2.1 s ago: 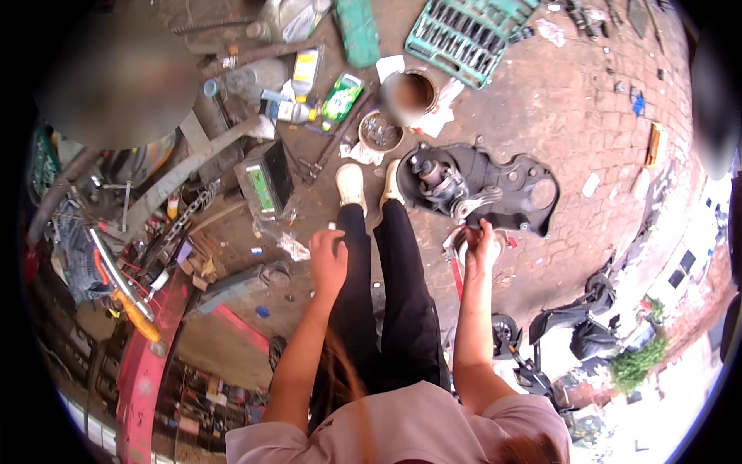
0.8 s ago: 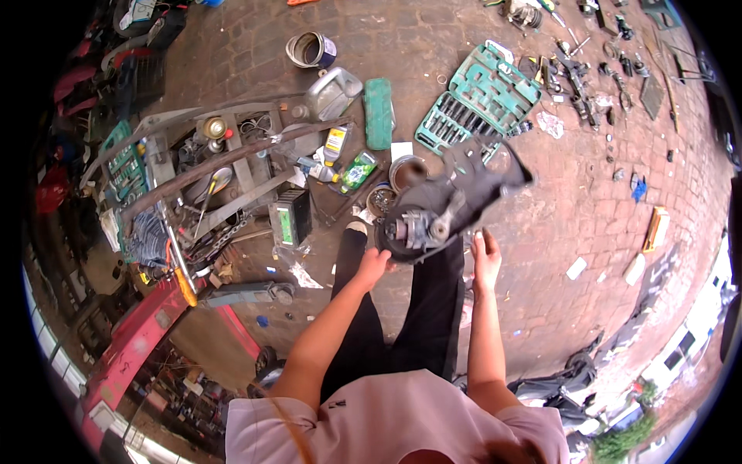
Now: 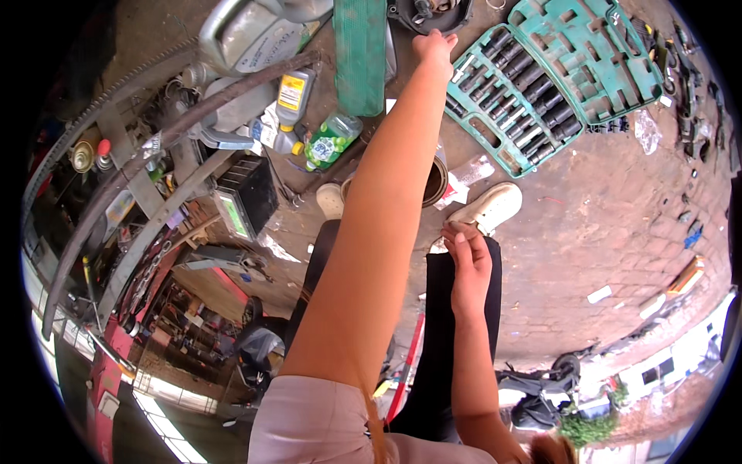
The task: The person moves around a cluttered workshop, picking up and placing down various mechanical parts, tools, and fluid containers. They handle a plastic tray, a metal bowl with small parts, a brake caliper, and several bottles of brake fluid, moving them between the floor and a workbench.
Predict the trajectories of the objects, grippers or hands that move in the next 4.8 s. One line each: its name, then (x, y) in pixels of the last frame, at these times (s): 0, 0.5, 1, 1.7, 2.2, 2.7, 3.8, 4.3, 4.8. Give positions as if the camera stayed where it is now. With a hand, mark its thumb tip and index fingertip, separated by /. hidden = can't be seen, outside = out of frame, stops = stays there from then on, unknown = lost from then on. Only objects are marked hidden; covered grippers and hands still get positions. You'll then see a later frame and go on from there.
black engine cover with metal part: (430, 9) outside stops
narrow green plastic case: (361, 52) (366, 49) (366, 155) (422, 182) stops
dark gray oil bottle: (391, 56) (391, 56) (391, 56) (391, 56) (380, 58) (357, 199) outside outside outside
left hand: (440, 25)/(438, 29) (389, 70)/(335, 47) (382, 201)/(336, 154) (395, 123)/(370, 111) (395, 105)/(388, 115) (358, 248)/(373, 260) outside outside outside
right hand: (460, 234)/(453, 225) (451, 221)/(442, 217) (451, 217)/(444, 212) (460, 215)/(454, 208) (465, 213)/(457, 207) (428, 267)/(427, 270) outside outside outside

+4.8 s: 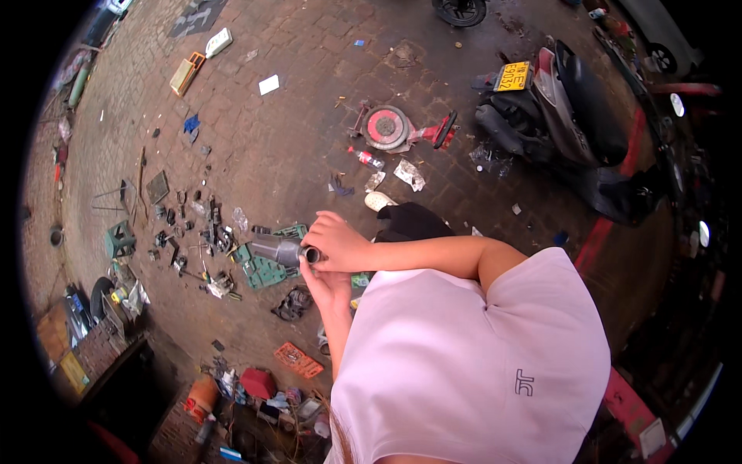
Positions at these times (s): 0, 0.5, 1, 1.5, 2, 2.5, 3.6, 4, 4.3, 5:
dark gray oil bottle: (282, 251) (283, 282) (299, 272) (257, 203) (249, 253) (233, 314) (327, 306) (350, 290) stops
yellow bottle cap: (378, 286) (378, 286) (378, 286) (378, 286) (378, 286) (378, 286) (378, 286) (378, 286) (381, 294) (389, 316)
left hand: (299, 258)/(314, 240) (309, 276)/(315, 262) (388, 328)/(386, 321) (459, 306)/(459, 301) (429, 331)/(427, 327) (472, 272)/(469, 267) (426, 271)/(426, 269) (382, 279)/(380, 282) (381, 280)/(380, 280) (392, 305)/(394, 313)
right hand: (316, 263)/(309, 246) (318, 279)/(304, 265) (292, 230)/(296, 221) (270, 135)/(281, 133) (250, 179)/(263, 179) (208, 278)/(216, 270) (318, 272)/(320, 266) (347, 257)/(348, 253) (350, 262)/(348, 259) (344, 260)/(344, 257)

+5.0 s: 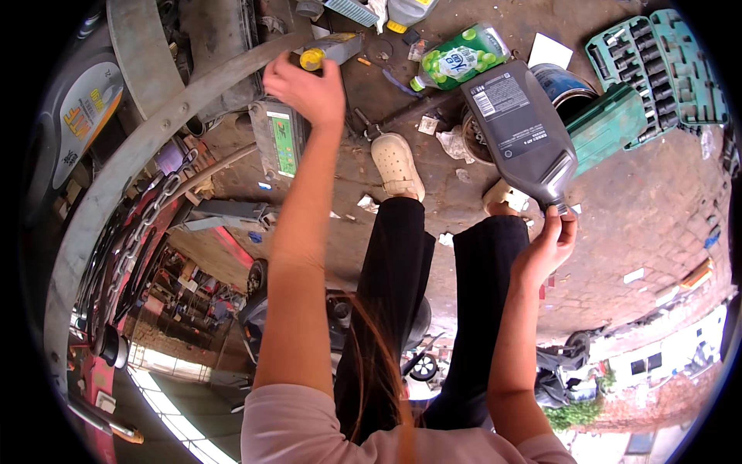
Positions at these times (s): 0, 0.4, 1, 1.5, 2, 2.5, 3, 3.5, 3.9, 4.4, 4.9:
dark gray oil bottle: (521, 132) (527, 130) (534, 128) (509, 117) stops
brake fluid bottle with yellow label: (409, 8) (413, 7) (455, 47) (476, 153) (527, 162) (557, 161) (563, 163) (567, 174) (576, 176) (591, 173) (608, 178)
brake fluid bottle with white label: (333, 49) (343, 53) (343, 53) (343, 53) (343, 53) (369, 50) (468, 48) (481, 102) (485, 104) (514, 41) hidden
yellow bottle cap: (397, 27) (401, 54) (411, 123) (379, 165) (504, 78) (559, 73) (570, 77) (567, 83) (578, 88) (599, 91) (623, 102)
yellow bottle cap: (311, 59) (323, 73) (323, 73) (323, 73) (334, 63) (342, 56) (415, 32) (448, 36) (448, 31) hidden hidden
left hand: (333, 61)/(309, 53) (415, 29)/(389, 24) (393, 103)/(435, 128) (381, 139)/(376, 177) (358, 82)/(343, 59) (347, 60)/(341, 39) (430, 41)/(418, 13) (458, 24)/(450, 33) (460, 16)/(455, 26) outside (535, 5)/outside
right hand: (556, 211)/(556, 208) (561, 211)/(564, 210) (554, 199)/(564, 201) (528, 197)/(563, 186) (553, 207)/(537, 190) (560, 209)/(546, 191) (561, 211)/(552, 196) (571, 218)/(562, 204) (578, 220)/(567, 207) (587, 221)/(577, 206) (594, 225)/(584, 210)

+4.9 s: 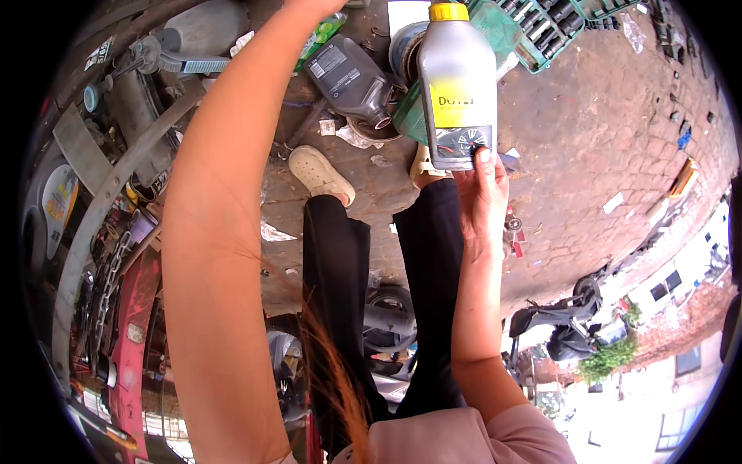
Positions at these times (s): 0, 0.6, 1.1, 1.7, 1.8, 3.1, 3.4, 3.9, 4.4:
brake fluid bottle with yellow label: (459, 92) (416, 100) (341, 171) (395, 260) (394, 263) (462, 149) (490, 143) (538, 122) (517, 116)
yellow bottle cap: (449, 12) (399, 14) (402, 242) (321, 346) (319, 344) (293, 244) (302, 169) hidden hidden
left hand: outside outside/(432, 5) (417, 267)/(443, 204) (389, 306)/(303, 291) (391, 310)/(304, 289) (285, 224)/(314, 213) (324, 145)/(332, 142) (336, 20)/outside (334, 7)/outside
right hand: (486, 151)/(475, 140) (444, 158)/(432, 138) (365, 235)/(383, 156) (382, 252)/(440, 216) (388, 253)/(439, 216) (444, 182)/(497, 110) (460, 176)/(537, 107) (529, 115)/(555, 131) (506, 110)/(523, 130)

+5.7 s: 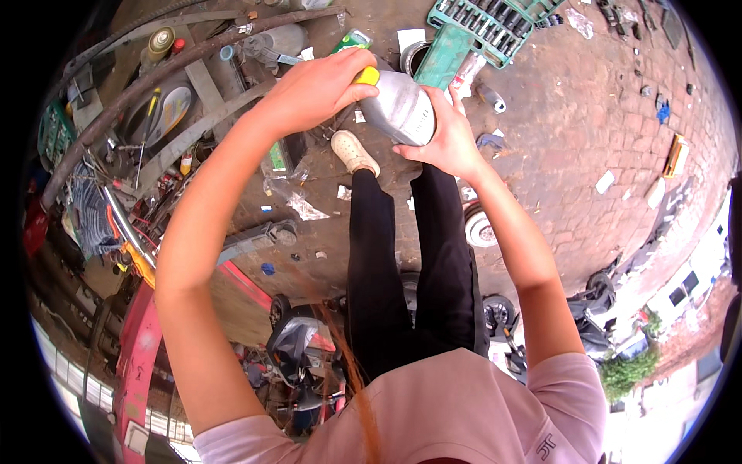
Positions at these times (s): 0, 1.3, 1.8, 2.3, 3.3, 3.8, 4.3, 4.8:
brake fluid bottle with white label: (399, 107) (349, 126) (302, 128) (318, 99) (338, 77) (375, 53) (345, 66) (380, 56)
yellow bottle cap: (366, 77) (279, 118) (177, 137) (187, 85) (210, 31) (289, 122) hidden hidden
left hand: (373, 87)/(369, 65) (112, 208)/(92, 197) (189, 143)/(186, 103) (207, 106)/(215, 28) (246, 4)/(215, 11) (340, 116)/(315, 79) (351, 69)/(334, 46) (382, 42)/(377, 26)
right hand: (403, 145)/(420, 88) (345, 180)/(350, 103) (307, 182)/(322, 97) (314, 160)/(359, 67) (335, 137)/(390, 52) (352, 118)/(421, 42) (436, 126)/(466, 104) (485, 117)/(514, 107)

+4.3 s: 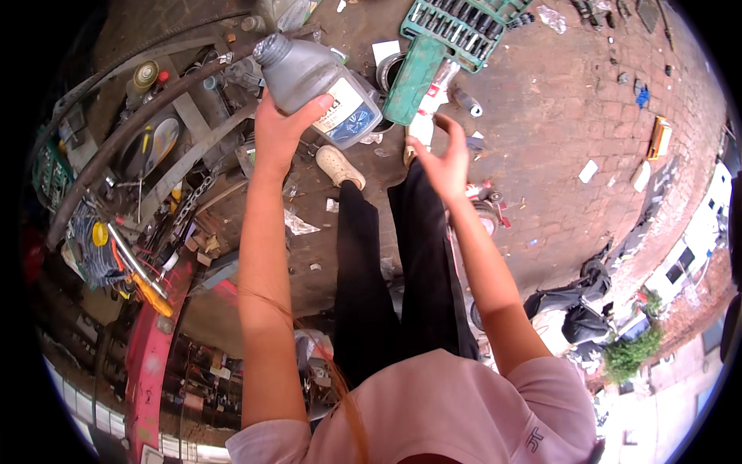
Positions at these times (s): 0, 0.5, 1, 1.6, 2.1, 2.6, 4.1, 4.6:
brake fluid bottle with yellow label: (466, 102) (466, 102) (472, 94) (560, 137) hidden hidden hidden hidden
brake fluid bottle with white label: (322, 93) (358, 73) (351, 70) (316, 206) outside outside hidden outside
left hand: (328, 99)/(311, 75) (357, 62)/(351, 45) (354, 77)/(344, 57) (327, 246)/(281, 141) outside outside unknown
right hand: (413, 140)/(441, 116) (463, 121)/(492, 109) (474, 94)/(492, 94) (622, 147)/(596, 72) unknown

